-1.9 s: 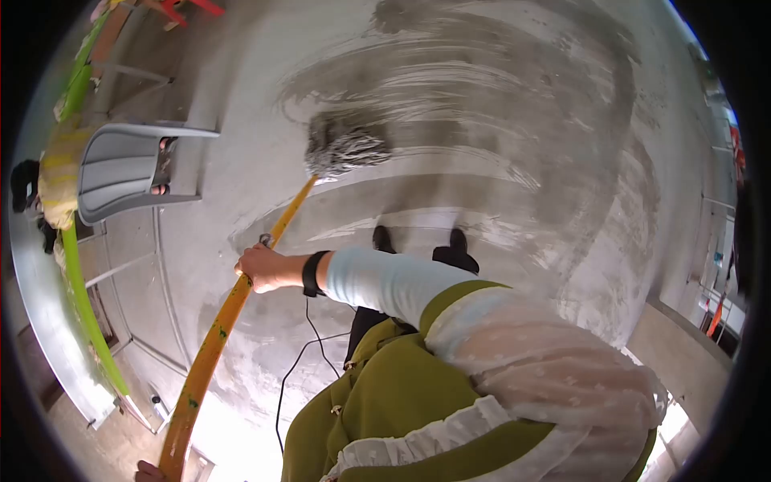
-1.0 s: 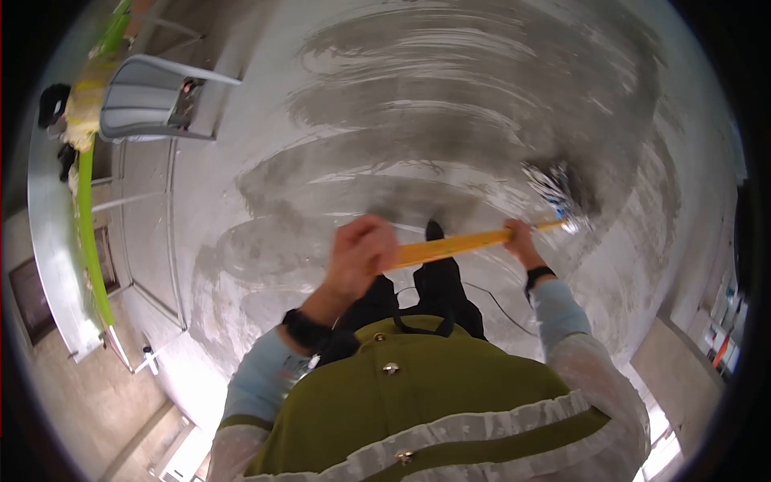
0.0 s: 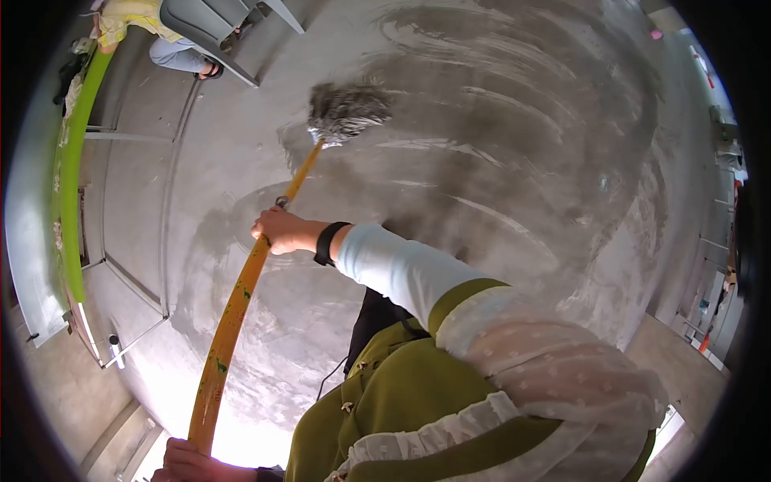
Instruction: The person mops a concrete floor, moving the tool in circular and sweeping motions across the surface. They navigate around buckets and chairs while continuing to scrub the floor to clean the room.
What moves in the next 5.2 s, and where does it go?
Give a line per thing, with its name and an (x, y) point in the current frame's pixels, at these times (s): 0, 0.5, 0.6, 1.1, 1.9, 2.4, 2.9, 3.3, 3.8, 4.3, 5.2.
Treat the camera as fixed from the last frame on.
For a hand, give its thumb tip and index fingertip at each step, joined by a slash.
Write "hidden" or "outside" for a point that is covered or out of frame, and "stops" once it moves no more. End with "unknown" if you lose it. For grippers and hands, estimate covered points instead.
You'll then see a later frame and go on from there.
string mop with yellow wooden handle: (257, 255) (396, 324) (457, 336) (524, 378) (269, 456) (324, 464) (418, 478) outside outside outside outside
left hand: outside/(173, 473) (234, 472)/(217, 452) (322, 448)/(303, 434) (535, 398)/(534, 400) outside outside outside outside outside outside outside
right hand: (272, 245)/(267, 241) (394, 305)/(389, 299) (448, 316)/(446, 310) (516, 361)/(517, 358) (272, 420)/(264, 416) (330, 443)/(326, 439) (429, 453)/(429, 452) (378, 460)/(378, 460) (259, 472)/(254, 470) outside outside

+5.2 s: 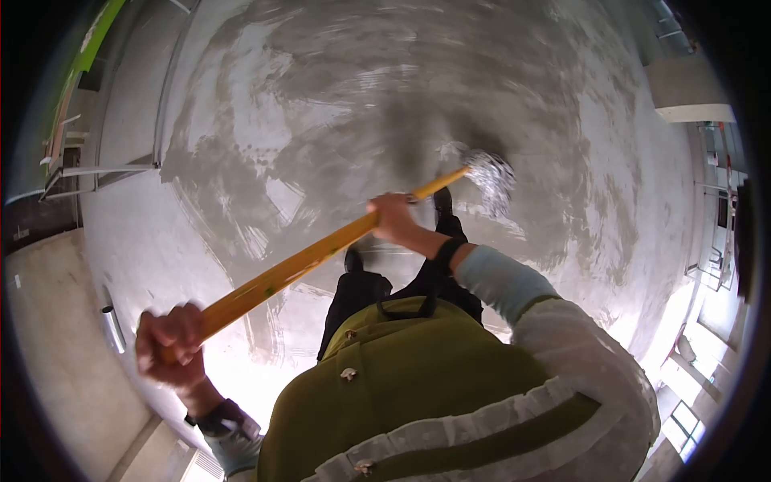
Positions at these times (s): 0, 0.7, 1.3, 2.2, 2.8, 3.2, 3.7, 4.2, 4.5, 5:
string mop with yellow wooden handle: (357, 229) (236, 384) (482, 372) (265, 473) (351, 474) (474, 467) outside outside outside outside
left hand: (136, 336)/(163, 349) outside (430, 421)/(438, 420) outside outside outside outside outside outside outside
right hand: (374, 224)/(374, 218) (248, 357)/(237, 353) (484, 346)/(484, 340) (266, 443)/(261, 440) (353, 453)/(349, 448) (468, 442)/(469, 439) (462, 462)/(463, 461) (477, 474)/(478, 474) (481, 480)/(481, 479) outside

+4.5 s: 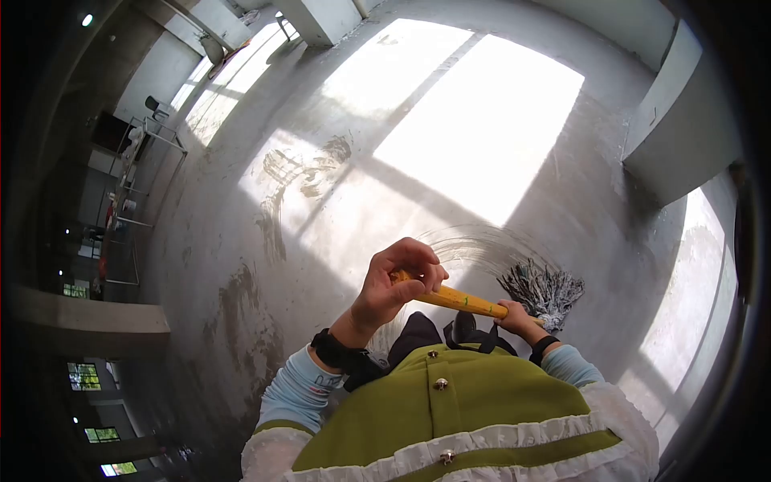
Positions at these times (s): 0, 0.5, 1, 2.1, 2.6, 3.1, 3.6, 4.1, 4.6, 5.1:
string mop with yellow wooden handle: (484, 307) (484, 179) (468, 137) (441, 221) (401, 42) (349, 96) (263, 221) (271, 147) (277, 53) (242, 93)
left hand: (417, 283)/(432, 261) (393, 66)/(399, 68) outside (453, 105)/(451, 107) outside (301, 6)/(303, 12) (254, 169)/(255, 173) (261, 69)/(260, 75) (220, 20)/(225, 25) (209, 35)/(211, 38)
right hand: (496, 317)/(496, 310) (478, 216)/(479, 210) (462, 155)/(464, 152) (432, 255)/(435, 256) (409, 64)/(413, 60) (362, 117)/(365, 114) (277, 251)/(277, 251) (295, 175)/(296, 174) (305, 65)/(308, 63) (262, 106)/(265, 104)

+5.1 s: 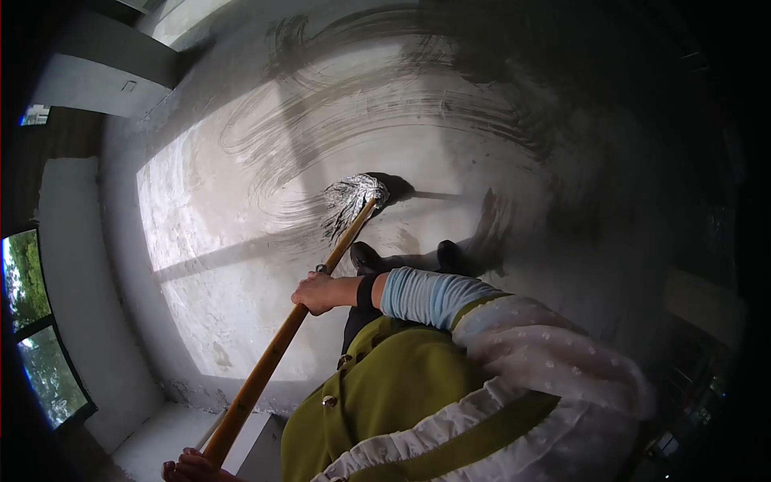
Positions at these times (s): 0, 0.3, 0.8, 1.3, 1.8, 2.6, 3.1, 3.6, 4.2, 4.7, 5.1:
string mop with yellow wooden handle: (293, 322) (486, 241) (573, 302) (600, 342) (642, 340) (682, 194) (671, 167) (669, 176) (685, 196) (672, 316) (669, 352)
left hand: (167, 469)/(176, 464) (360, 312)/(356, 319) (594, 294)/(586, 295) (676, 321)/(671, 324) (708, 315)/(706, 319) unknown
right hand: (315, 305)/(310, 304) (469, 239)/(467, 234) (547, 291)/(548, 289) (556, 329)/(557, 323) (597, 327)/(598, 321) (652, 201)/(649, 196) (638, 170)/(635, 165) (657, 178)/(656, 175) (668, 195)/(669, 194) (648, 307)/(646, 307) (641, 348)/(637, 349)

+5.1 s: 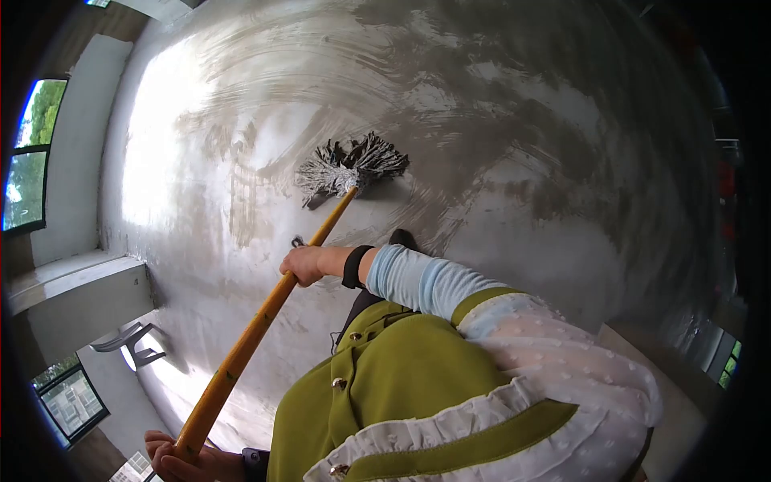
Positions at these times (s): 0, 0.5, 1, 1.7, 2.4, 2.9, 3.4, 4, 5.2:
string mop with yellow wooden handle: (282, 290) (505, 310) (546, 341) (329, 432) (335, 460) (517, 427) (506, 432) outside outside
left hand: (157, 457)/(172, 448) (397, 373)/(393, 365) (536, 354)/(535, 345) outside outside (487, 460)/(488, 455) (481, 461)/(484, 455) outside outside
right hand: (302, 281)/(296, 278) (492, 293)/(494, 290) (543, 334)/(548, 333) (342, 404)/(338, 401) (340, 437)/(334, 436) (518, 403)/(519, 403) (511, 412)/(514, 411) (353, 471)/(352, 468) (438, 471)/(438, 470)

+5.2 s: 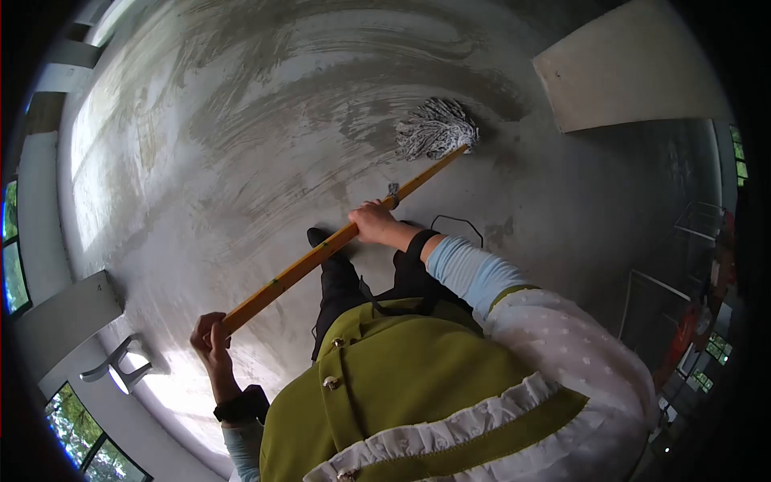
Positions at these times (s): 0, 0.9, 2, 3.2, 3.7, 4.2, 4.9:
string mop with yellow wooden handle: (341, 239) (423, 270) (298, 457) (485, 405) (322, 481) outside (319, 441)
left hand: (219, 324)/(226, 323) (331, 358)/(328, 347) outside (439, 471)/(444, 469) outside outside outside/(263, 481)
right hand: (362, 231)/(360, 227) (430, 249)/(433, 247) (307, 440)/(303, 438) (482, 368)/(483, 366) (324, 461)/(323, 459) outside/(310, 480) (341, 403)/(343, 400)

